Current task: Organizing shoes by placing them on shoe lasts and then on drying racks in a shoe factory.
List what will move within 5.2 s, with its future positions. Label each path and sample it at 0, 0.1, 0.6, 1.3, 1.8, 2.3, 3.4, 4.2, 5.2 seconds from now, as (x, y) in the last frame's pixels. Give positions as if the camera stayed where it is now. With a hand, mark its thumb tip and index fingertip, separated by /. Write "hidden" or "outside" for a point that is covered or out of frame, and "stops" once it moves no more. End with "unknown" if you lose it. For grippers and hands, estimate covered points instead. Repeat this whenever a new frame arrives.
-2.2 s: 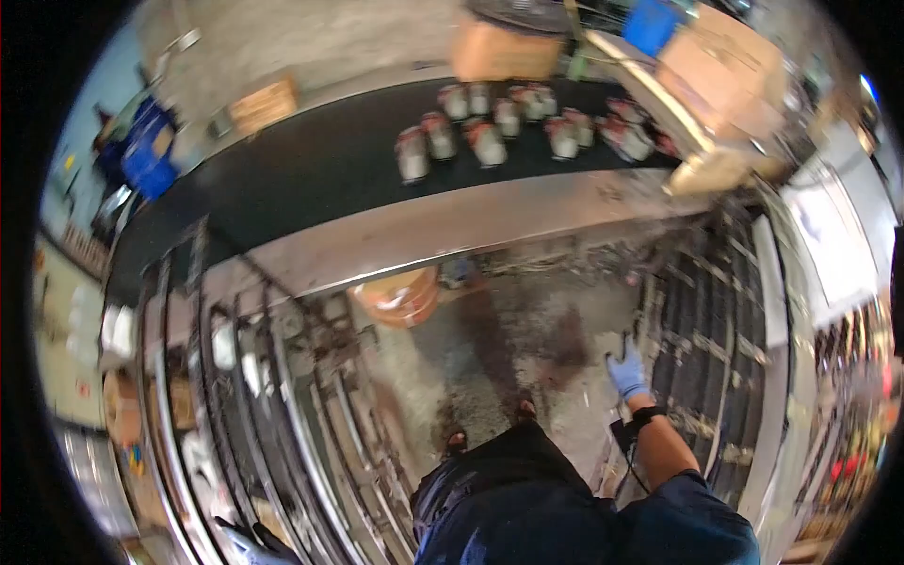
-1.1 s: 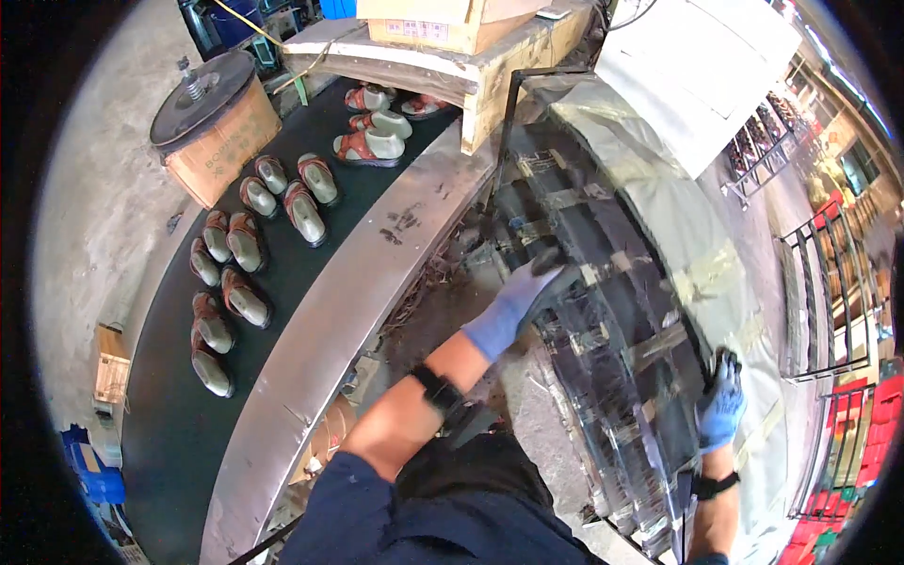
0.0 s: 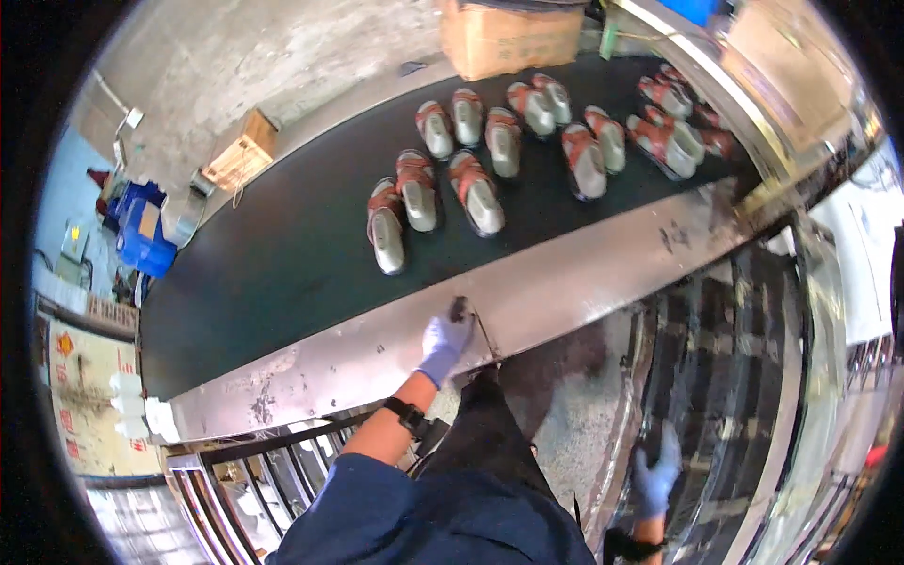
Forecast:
brown strap sandal: (384, 219) (384, 219) (372, 184) (383, 248) (383, 248) (383, 248) (226, 552) hidden hidden
brown strap sandal: (415, 184) (415, 184) (403, 170) (428, 231) (428, 231) (428, 231) (199, 516) hidden hidden
brown strap sandal: (473, 186) (473, 186) (473, 186) (473, 186) (473, 186) (473, 186) (473, 186) (419, 192) (383, 251)
brown strap sandal: (503, 136) (503, 136) (503, 136) (503, 136) (503, 136) (503, 136) (503, 136) (454, 154) (419, 237)
gray-green shoe last: (387, 237) (387, 237) (379, 210) (510, 322) (865, 350) hidden hidden hidden (853, 346)
gray-green shoe last: (420, 201) (420, 201) (411, 198) (562, 340) (825, 390) hidden hidden hidden (853, 388)
gray-green shoe last: (483, 206) (483, 206) (483, 206) (483, 206) (483, 206) (483, 206) (483, 206) (427, 214) (816, 468)
gray-green shoe last: (504, 151) (504, 151) (504, 151) (504, 151) (504, 151) (504, 151) (504, 151) (457, 181) (779, 527)
left hand: (470, 318)/(459, 304) (419, 283)/(390, 264) (388, 206)/(362, 193) (506, 359)/(496, 322) (840, 366)/(853, 321) (556, 309)/(542, 285) (201, 548)/(196, 543) (440, 218)/(407, 200) (786, 493)/(825, 431)
right hand: (643, 449)/(666, 423) (566, 377)/(578, 345) (399, 201)/(413, 173) (577, 361)/(578, 342) (840, 389)/(839, 394) (684, 449)/(696, 436) (559, 359)/(549, 349) (442, 174)/(468, 147) (778, 529)/(789, 514)

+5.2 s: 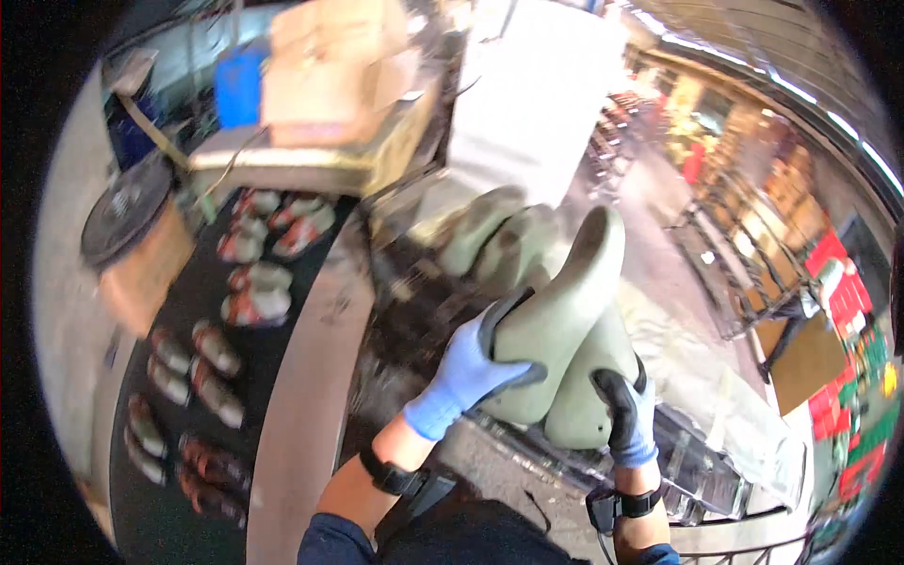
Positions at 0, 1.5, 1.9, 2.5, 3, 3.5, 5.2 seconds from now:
brown strap sandal: (212, 497) (212, 497) (212, 497) (212, 497) (212, 497) (214, 551) hidden
brown strap sandal: (215, 463) (215, 463) (215, 463) (215, 463) (215, 463) (213, 522) hidden
brown strap sandal: (212, 387) (212, 387) (212, 387) (212, 387) (212, 387) (173, 471) hidden
brown strap sandal: (213, 343) (213, 343) (213, 343) (213, 343) (213, 343) (245, 435) hidden
gray-green shoe last: (555, 318) hidden (541, 266) stops
gray-green shoe last: (593, 379) hidden (564, 290) stops
gray-green shoe last: (222, 401) (233, 454) (373, 424) (694, 357) hidden hidden hidden
gray-green shoe last: (222, 355) (274, 436) (444, 420) (688, 376) hidden hidden hidden
left hand: (540, 373)/(518, 297) (296, 490)/(278, 488) (413, 497)/(384, 454) (657, 402)/(656, 362) (255, 527)/(232, 542) (241, 554)/(244, 563) outside
right hand: (600, 377)/(603, 352) (290, 447)/(289, 433) (476, 465)/(471, 423) (693, 410)/(703, 391) (294, 477)/(282, 435) (254, 456)/(257, 445) (170, 496)/(159, 479)

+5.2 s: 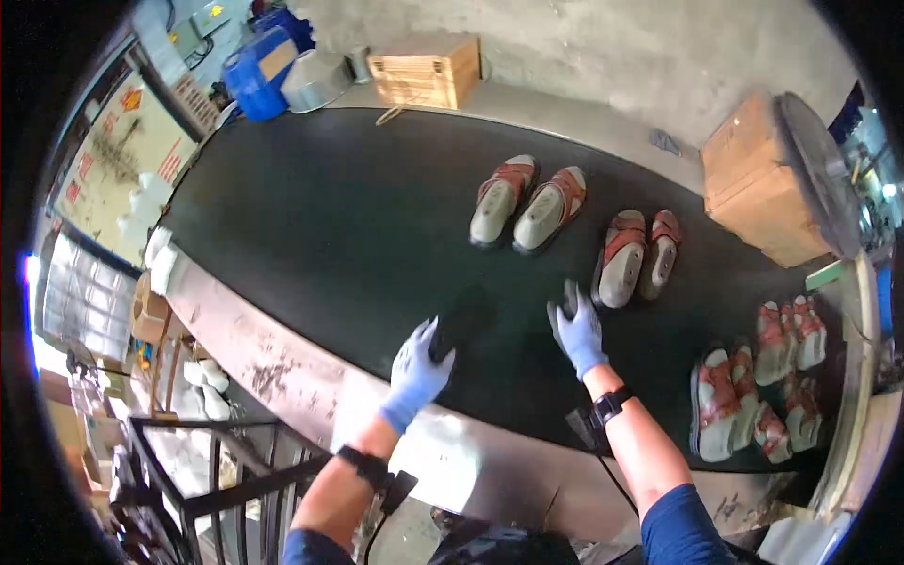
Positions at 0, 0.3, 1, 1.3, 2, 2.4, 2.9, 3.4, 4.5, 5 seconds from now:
brown strap sandal: (504, 194) (505, 186) (481, 352) stops
brown strap sandal: (554, 203) (556, 197) (525, 355) stops
brown strap sandal: (621, 250) (621, 250) (621, 250) (621, 250) (621, 250) (621, 250) (621, 250) (575, 211) hidden hidden
brown strap sandal: (661, 246) (661, 246) (661, 246) (661, 246) (661, 246) (661, 246) (661, 246) (614, 225) hidden hidden
gray-green shoe last: (494, 210) (479, 220) (463, 434) (522, 506) hidden hidden hidden hidden hidden hidden
gray-green shoe last: (541, 219) (523, 230) (511, 452) (552, 553) hidden hidden hidden hidden hidden hidden
gray-green shoe last: (617, 274) (617, 274) (617, 274) (617, 274) (617, 274) (617, 274) (617, 274) (567, 243) hidden hidden
gray-green shoe last: (657, 267) (657, 267) (657, 267) (657, 267) (657, 267) (657, 267) (657, 267) (603, 255) hidden hidden
left hand: (448, 363)/(433, 330) (506, 206)/(489, 171) (464, 469)/(451, 431) (496, 541)/(511, 510) unknown
right hand: (551, 305)/(571, 281) (525, 193)/(551, 175) (500, 489)/(532, 461) outside unknown

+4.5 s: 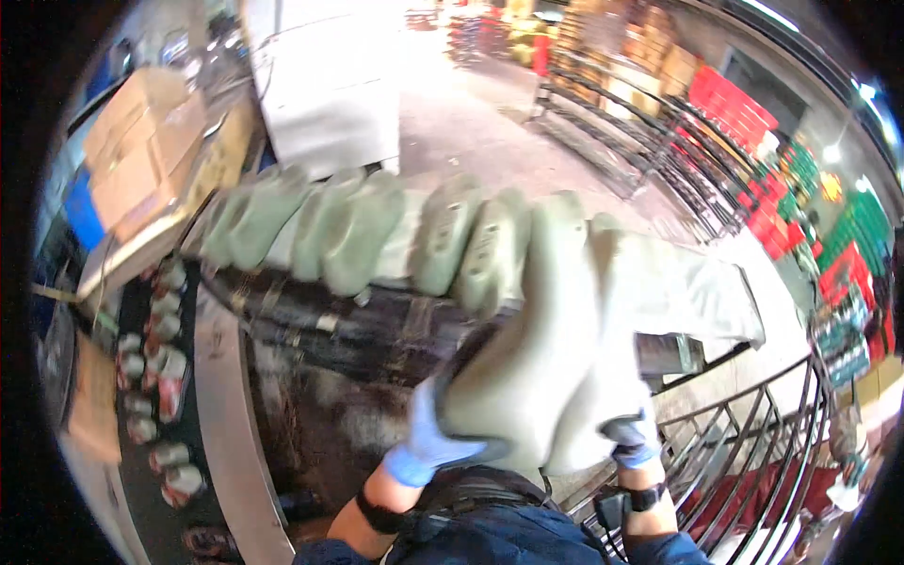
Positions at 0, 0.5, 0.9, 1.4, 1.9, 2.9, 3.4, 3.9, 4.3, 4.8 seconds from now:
brown strap sandal: outside outside outside outside outside (711, 420) (787, 481) hidden hidden hidden
brown strap sandal: outside outside outside outside outside (687, 461) (754, 522) hidden hidden hidden
brown strap sandal: hidden hidden hidden outside outside (775, 534) outside hidden hidden hidden
brown strap sandal: hidden hidden hidden (206, 561) (234, 547) outside outside hidden hidden hidden
brown strap sandal: (181, 486) (181, 486) (181, 486) (181, 486) (181, 486) (181, 486) (181, 486) (181, 486) (181, 486) (183, 542)
brown strap sandal: (167, 458) (167, 458) (167, 458) (167, 458) (167, 458) (167, 458) (167, 458) (167, 458) (167, 458) (177, 510)
gray-green shoe last: (523, 346) (694, 293) hidden hidden hidden hidden hidden hidden hidden hidden
gray-green shoe last: (600, 360) (709, 299) hidden hidden hidden hidden hidden hidden hidden hidden
gray-green shoe last: (189, 482) (189, 482) (189, 482) (189, 482) (189, 482) (189, 482) (189, 482) (189, 482) (189, 482) (205, 545)
gray-green shoe last: (175, 455) (175, 455) (175, 455) (175, 455) (175, 455) (175, 455) (175, 455) (175, 455) (175, 455) (205, 507)
left hand: (504, 442)/(470, 361) (669, 367)/(675, 334) (535, 412)/(531, 390) outside outside (678, 421)/(689, 411) (790, 451)/(791, 445) outside (206, 522)/(202, 551) (211, 542)/(201, 559)
right hand: (597, 423)/(604, 378) (714, 308)/(721, 299) (576, 409)/(577, 395) outside/(229, 548) (253, 552)/(249, 542) (769, 564)/outside outside (291, 478)/(290, 479) (204, 504)/(187, 488) (205, 518)/(188, 495)

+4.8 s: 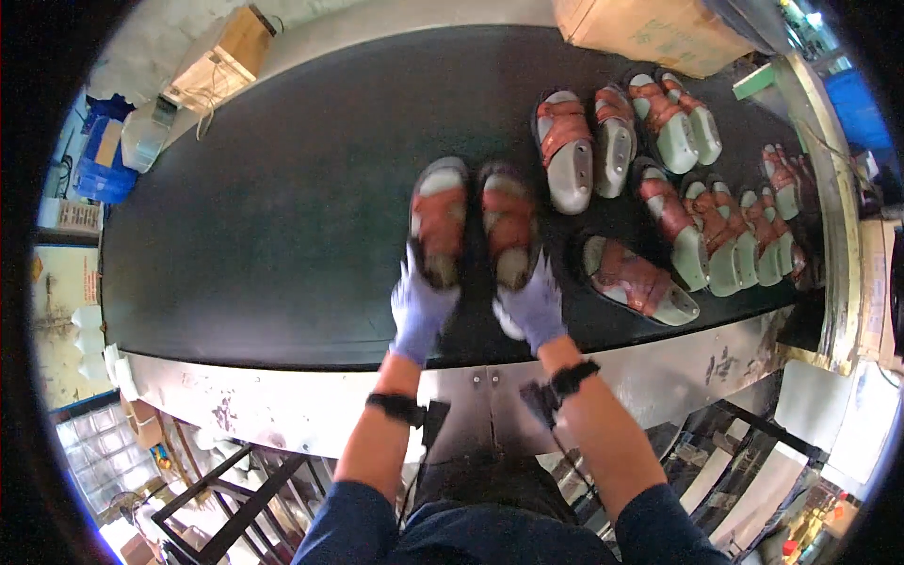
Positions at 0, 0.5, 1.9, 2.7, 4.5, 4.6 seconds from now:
brown strap sandal: (438, 229) (455, 323) (383, 334) outside hidden hidden
brown strap sandal: (508, 229) (511, 307) (443, 323) outside hidden hidden
gray-green shoe last: (439, 275) (540, 466) hidden hidden (737, 495) (737, 495)
gray-green shoe last: (513, 280) (579, 482) hidden hidden (723, 517) (723, 517)
gray-green shoe last: (569, 172) (569, 172) (569, 172) (569, 172) outside outside
gray-green shoe last: (613, 155) (613, 155) (613, 155) (613, 155) outside outside
left hand: (449, 292)/(405, 243) (512, 492)/(515, 464) (408, 329)/(400, 335) (275, 520)/(253, 527) outside/(665, 564) outside/(677, 564)
right hand: (497, 295)/(537, 254) (578, 504)/(579, 480) (611, 455)/(611, 441) (612, 444)/(613, 433) outside outside

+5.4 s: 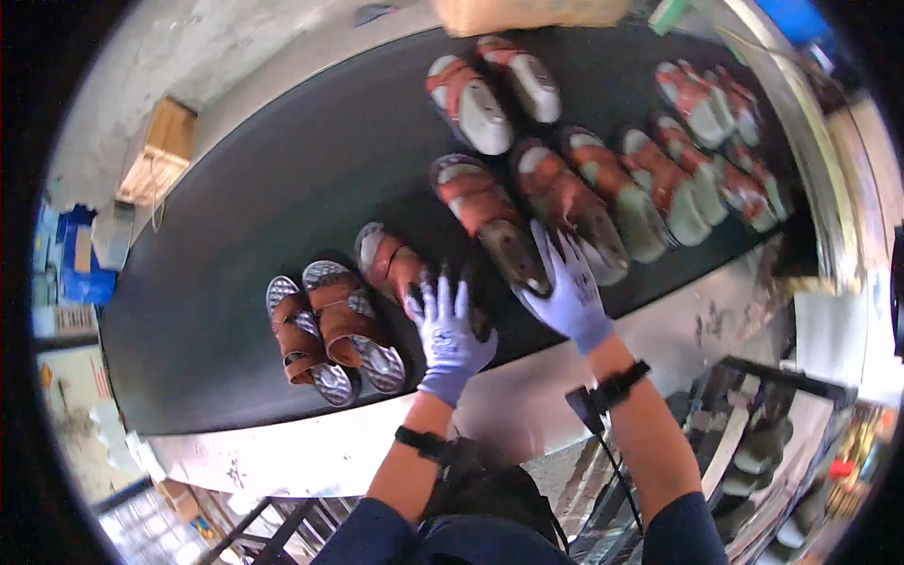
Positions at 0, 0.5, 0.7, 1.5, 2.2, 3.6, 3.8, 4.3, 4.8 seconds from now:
brown strap sandal: (304, 342) (304, 342) (304, 342) (304, 342) (304, 342) (304, 342) (304, 342) (304, 342) (243, 358)
brown strap sandal: (352, 325) (352, 325) (352, 325) (352, 325) (352, 325) (352, 325) (352, 325) (352, 325) (286, 335)
brown strap sandal: (407, 278) (410, 301) (334, 325) stops
brown strap sandal: (482, 212) (458, 289) (442, 310) (442, 310) (442, 310) (442, 310) (442, 310) (442, 310) (378, 288)
brown strap sandal: (565, 202) (565, 202) (565, 202) (565, 202) (501, 213) (433, 290) stops
gray-green shoe last: (452, 314) (416, 363) (446, 406) outside hidden (675, 555) (675, 555) hidden hidden
gray-green shoe last: (511, 251) (475, 338) (490, 401) outside hidden outside outside hidden hidden
gray-green shoe last: (596, 243) (596, 243) (596, 243) (596, 243) (537, 258) outside outside hidden hidden
gray-green shoe last: (637, 222) (637, 222) (637, 222) (637, 222) (637, 222) outside outside hidden hidden
left hand: (488, 328)/(460, 274) (441, 391)/(394, 356) (457, 463)/(431, 431) outside (553, 248)/(492, 214) outside outside (362, 440)/(339, 419) (265, 361)/(269, 365)
right hand: (526, 287)/(545, 229) (462, 351)/(499, 300) (497, 448)/(521, 406) outside (630, 352)/(664, 313) outside outside (491, 530)/(502, 505) (344, 325)/(366, 324)

